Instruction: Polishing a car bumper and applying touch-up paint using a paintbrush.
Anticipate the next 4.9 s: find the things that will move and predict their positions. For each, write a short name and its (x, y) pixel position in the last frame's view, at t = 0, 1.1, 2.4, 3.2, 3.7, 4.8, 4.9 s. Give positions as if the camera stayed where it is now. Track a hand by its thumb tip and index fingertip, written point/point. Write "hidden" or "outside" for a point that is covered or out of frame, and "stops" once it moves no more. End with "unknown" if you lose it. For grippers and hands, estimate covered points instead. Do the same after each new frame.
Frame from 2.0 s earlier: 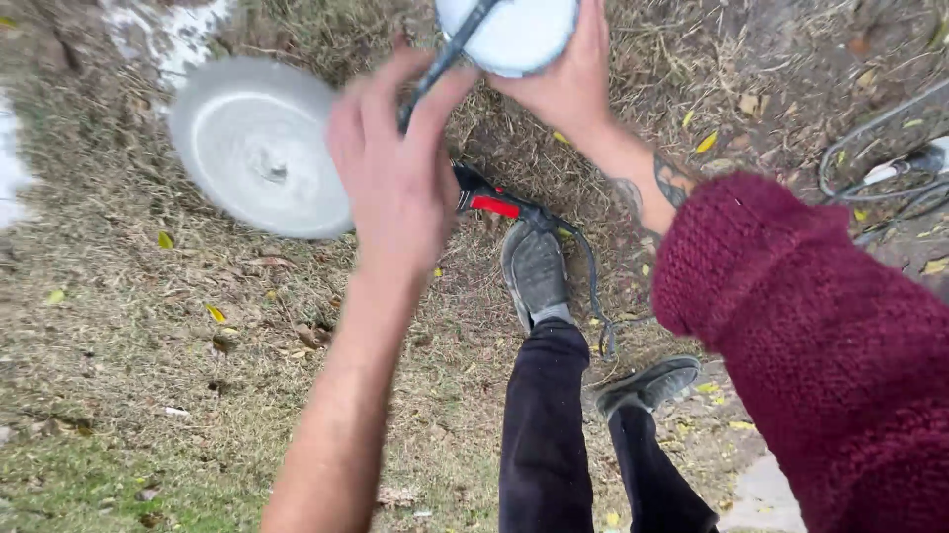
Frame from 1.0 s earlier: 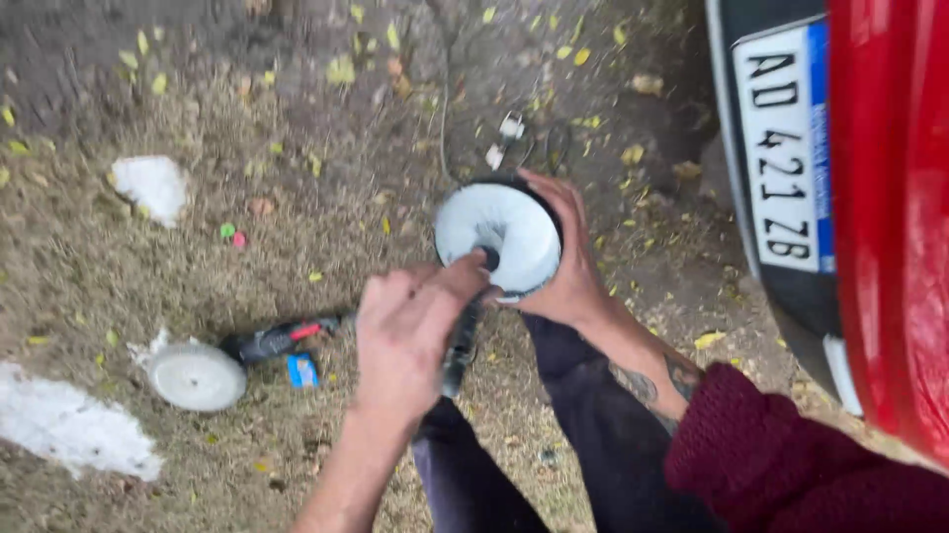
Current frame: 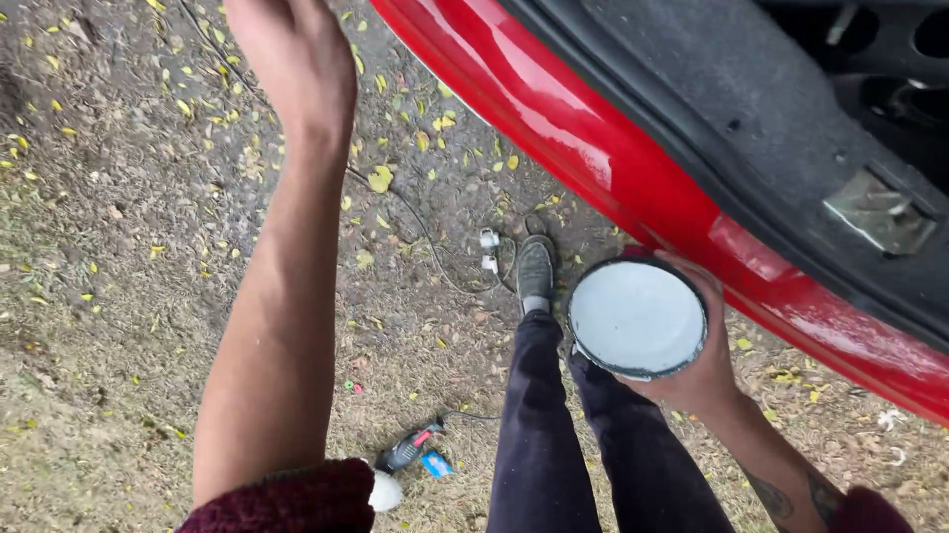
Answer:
black can of white paste: (638, 317) (703, 397) (866, 517) outside outside outside outside
black-handled paintbrush: hidden (542, 218) outside outside outside (929, 497) (916, 479)
left hand: outside (572, 213)/(561, 201) outside/(900, 529) outside outside (912, 495)/(930, 505) (906, 469)/(921, 472)
right hand: (605, 367)/(680, 268) (653, 433)/(766, 361) outside/(946, 511) outside outside outside outside

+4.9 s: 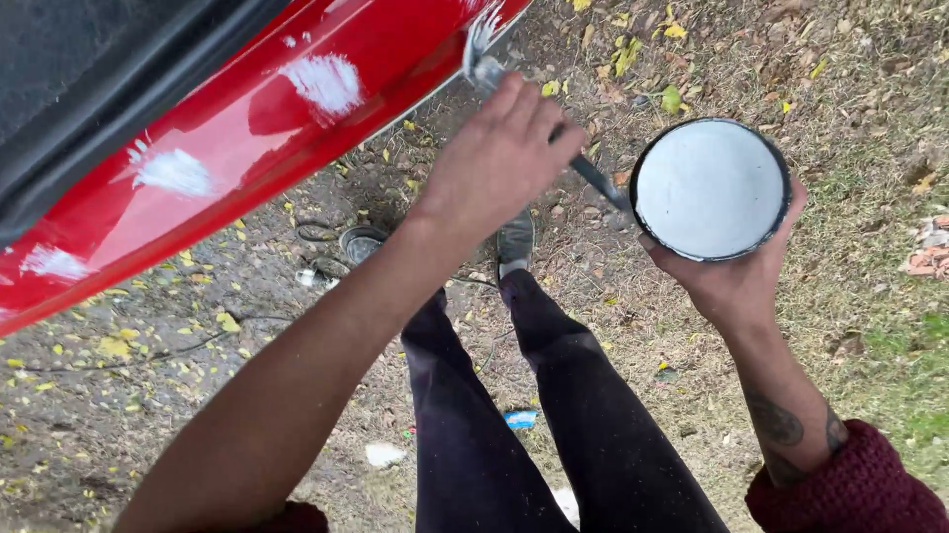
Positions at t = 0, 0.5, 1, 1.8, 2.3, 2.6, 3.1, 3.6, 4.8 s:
black can of white paste: (710, 190) (581, 250) (390, 327) (365, 285) (213, 352) (152, 355) (33, 397) outside (583, 453)
black-handled paintbrush: (546, 130) (370, 239) (322, 458) (194, 344) (108, 378) outside outside outside (605, 487)
left hand: (527, 136)/(537, 121) (352, 250)/(358, 230) (325, 443)/(316, 436) (216, 323)/(215, 322) (139, 345)/(135, 346) (14, 437)/(15, 444) outside outside (611, 464)/(615, 464)
right hand: (647, 238)/(768, 169) (555, 315)/(619, 210) (404, 380)/(375, 277) (394, 339)/(355, 238) (267, 397)/(177, 305) (215, 398)/(125, 315) (111, 438)/(20, 365) (85, 465)/outside (583, 432)/(567, 458)

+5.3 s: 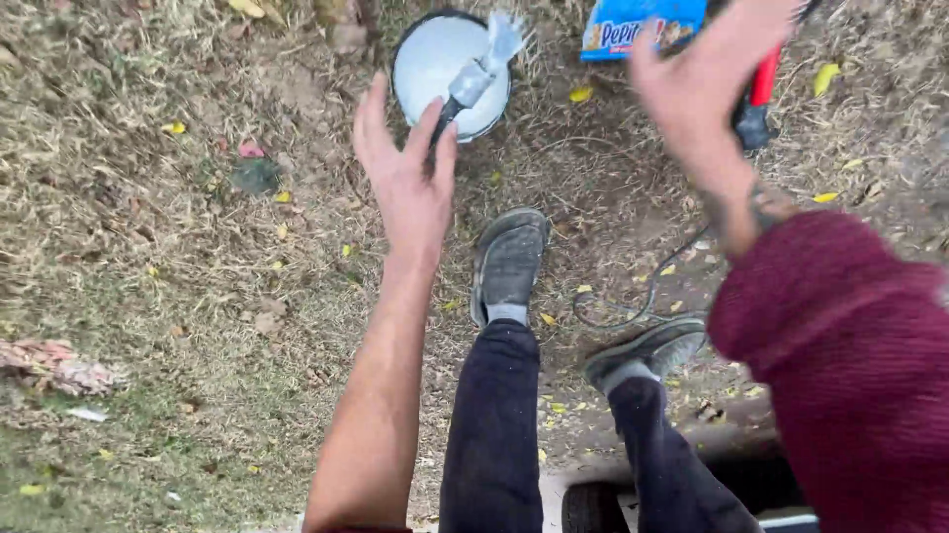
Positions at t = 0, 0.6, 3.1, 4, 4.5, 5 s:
black-handled paintbrush: (463, 92) (477, 120) hidden hidden hidden hidden
electric polisher with round pad: (764, 67) (706, 132) outside outside outside outside
left hand: (453, 134)/(446, 105) (613, 292)/(588, 231) unknown
right hand: (600, 68)/outside (692, 110)/(735, 74) outside unknown

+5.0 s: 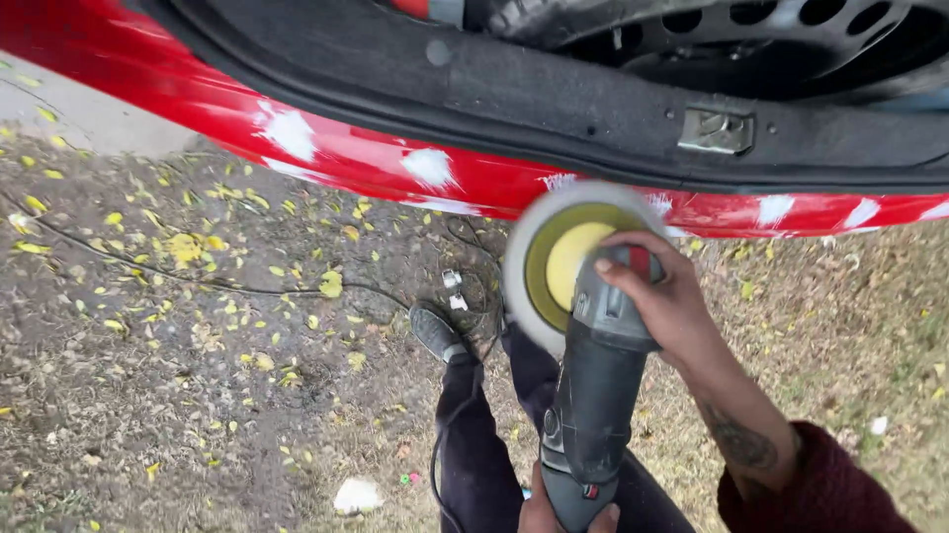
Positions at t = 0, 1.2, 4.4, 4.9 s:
electric polisher with round pad: (601, 348) (620, 314) (376, 251) (616, 302)
right hand: (602, 267)/(605, 248) (612, 235)/(608, 219) (300, 176)/(310, 158) (586, 213)/(585, 199)

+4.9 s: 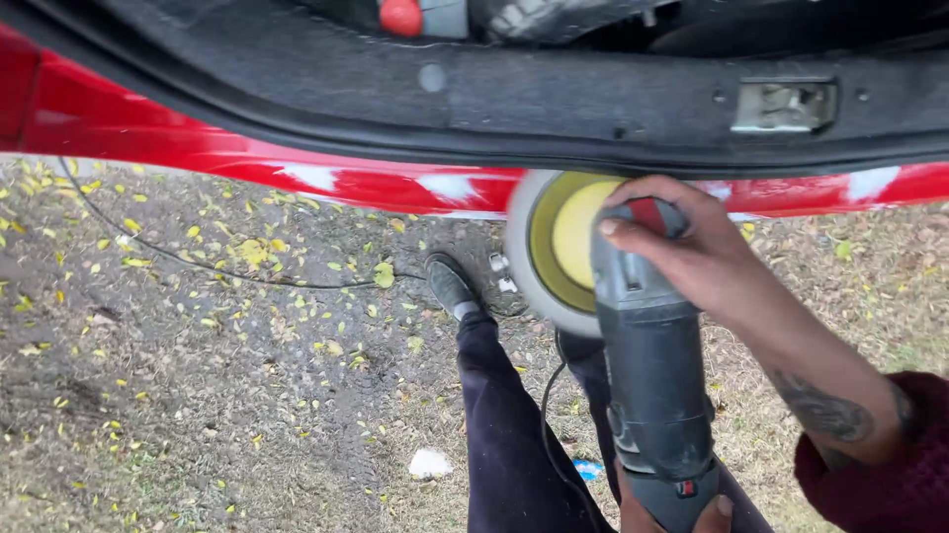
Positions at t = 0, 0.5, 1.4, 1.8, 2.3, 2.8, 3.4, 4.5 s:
electric polisher with round pad: (641, 333) (563, 328) (307, 276) (277, 281) (403, 340) (425, 329) (328, 291) (385, 317)
right hand: (602, 233)/(603, 213) (516, 229)/(521, 209) (195, 243)/(192, 207) (172, 249)/(158, 218) (296, 336)/(290, 309) (343, 305)/(349, 276) (233, 294)/(219, 270) (302, 274)/(301, 252)

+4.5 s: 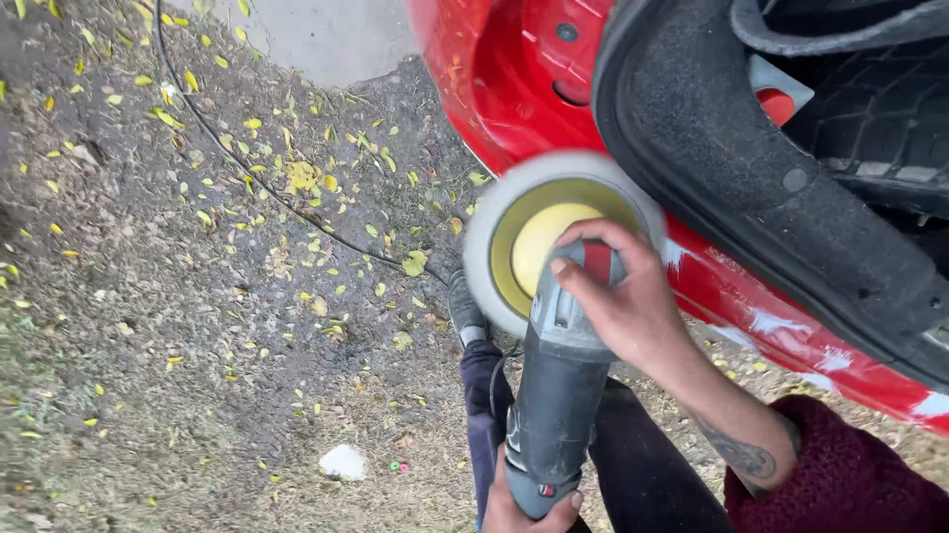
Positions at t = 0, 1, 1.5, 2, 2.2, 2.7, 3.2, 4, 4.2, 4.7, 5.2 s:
electric polisher with round pad: (564, 333) (381, 243) (441, 284) (662, 362) (628, 380) (617, 375) (549, 347) (690, 418) (601, 386) (724, 433) (607, 384)
left hand: (569, 492)/(534, 427) (316, 400)/(228, 368) (387, 437)/(341, 377) unknown
right hand: (554, 265)/(561, 245) (530, 245)/(471, 177) (527, 245)/(521, 216) (680, 332)/(691, 316) (701, 353)/(713, 339) (690, 335)/(700, 320) (655, 284)/(656, 275) (772, 359)/(771, 347) (710, 330)/(705, 319) (790, 391)/(791, 378) (671, 356)/(685, 346)

